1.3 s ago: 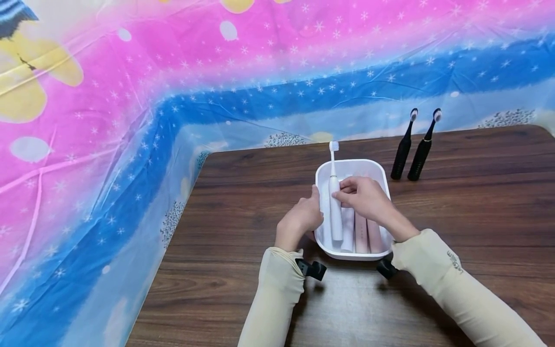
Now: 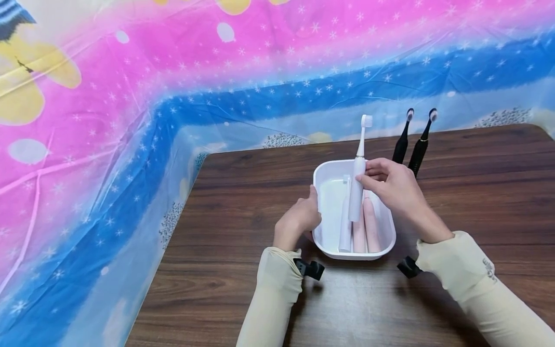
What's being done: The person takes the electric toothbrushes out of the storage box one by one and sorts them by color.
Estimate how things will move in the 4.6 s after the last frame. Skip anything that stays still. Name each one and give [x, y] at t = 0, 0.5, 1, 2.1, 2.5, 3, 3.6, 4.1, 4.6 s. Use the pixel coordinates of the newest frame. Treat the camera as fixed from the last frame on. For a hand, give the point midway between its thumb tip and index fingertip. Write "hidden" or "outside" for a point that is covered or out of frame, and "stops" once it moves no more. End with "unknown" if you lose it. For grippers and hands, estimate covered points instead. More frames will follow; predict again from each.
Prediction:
white electric toothbrush with gold ring: [359, 170] [376, 159] [396, 151] [410, 169] [406, 176] stops
right hand: [351, 173] [366, 163] [384, 155] [398, 172] [395, 178] [395, 183] stops

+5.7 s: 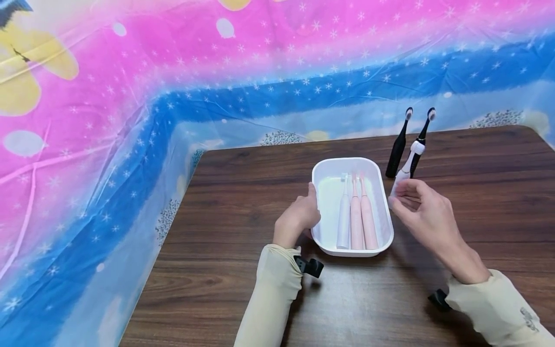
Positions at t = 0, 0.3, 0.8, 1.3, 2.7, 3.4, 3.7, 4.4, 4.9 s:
plain white electric toothbrush: [343, 212] [343, 212] [343, 212] [343, 212] [330, 211] [328, 210] [327, 209] [325, 207] [324, 203]
right hand: [383, 191] [368, 194] [344, 202] [332, 208] [327, 209] [325, 209] [323, 209] [318, 207] [318, 204]

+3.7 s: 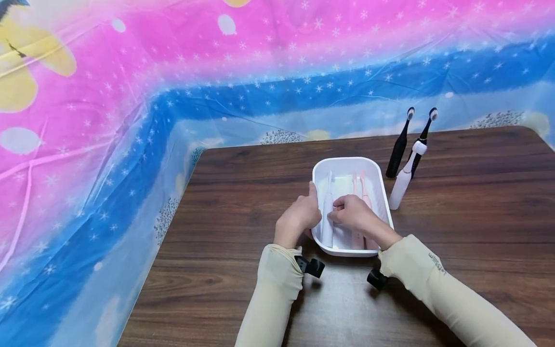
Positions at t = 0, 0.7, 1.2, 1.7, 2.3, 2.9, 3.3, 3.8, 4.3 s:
plain white electric toothbrush: [328, 209] [325, 206] [325, 203] [333, 192] [348, 185] [378, 184] [406, 180] [439, 174] [445, 171]
right hand: [323, 209] [318, 207] [319, 204] [326, 193] [341, 191] [368, 194] [393, 190] [421, 185] [427, 181]

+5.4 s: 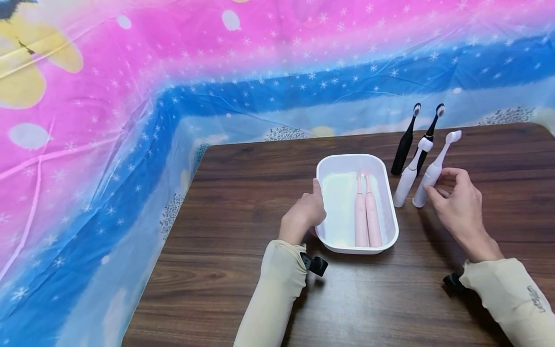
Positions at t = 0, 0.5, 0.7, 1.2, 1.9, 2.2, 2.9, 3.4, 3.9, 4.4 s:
pink electric toothbrush: [361, 209] [361, 209] [361, 209] [361, 209] [361, 209] [361, 209] [361, 209] [359, 209] [342, 209] [335, 208]
right hand: [421, 179] [423, 180] [424, 180] [422, 180] [436, 191] [415, 200] [356, 203] [348, 210] [339, 213] [330, 213]

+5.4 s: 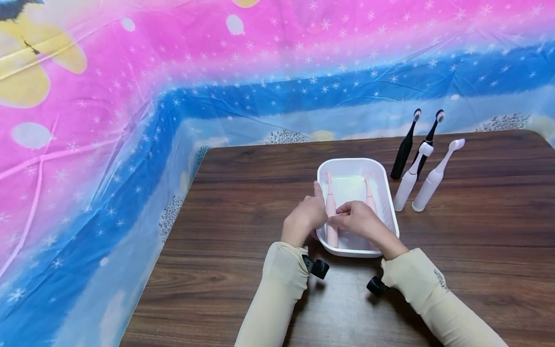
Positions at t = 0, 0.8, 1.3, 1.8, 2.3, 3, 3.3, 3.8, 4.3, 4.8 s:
pink electric toothbrush: [331, 210] [334, 208] [341, 202] [344, 194] [352, 189] [388, 191] [412, 191] [465, 189] [487, 178] [475, 169]
right hand: [324, 216] [328, 214] [333, 208] [337, 203] [343, 202] [374, 207] [396, 209] [437, 205] [459, 190] [451, 178]

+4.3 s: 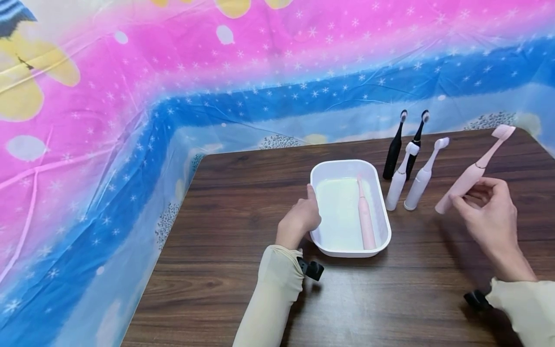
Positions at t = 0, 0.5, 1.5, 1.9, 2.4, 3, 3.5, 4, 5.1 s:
pink electric toothbrush: [471, 174] [460, 166] [452, 163] stops
pink electric toothbrush: [364, 213] [364, 213] [364, 213] [364, 213] [364, 213] [364, 213] [364, 213] [364, 213] [346, 212]
right hand: [447, 187] [440, 176] [437, 174] [438, 176] [444, 180] [424, 197] [385, 201] [356, 206] [342, 214]

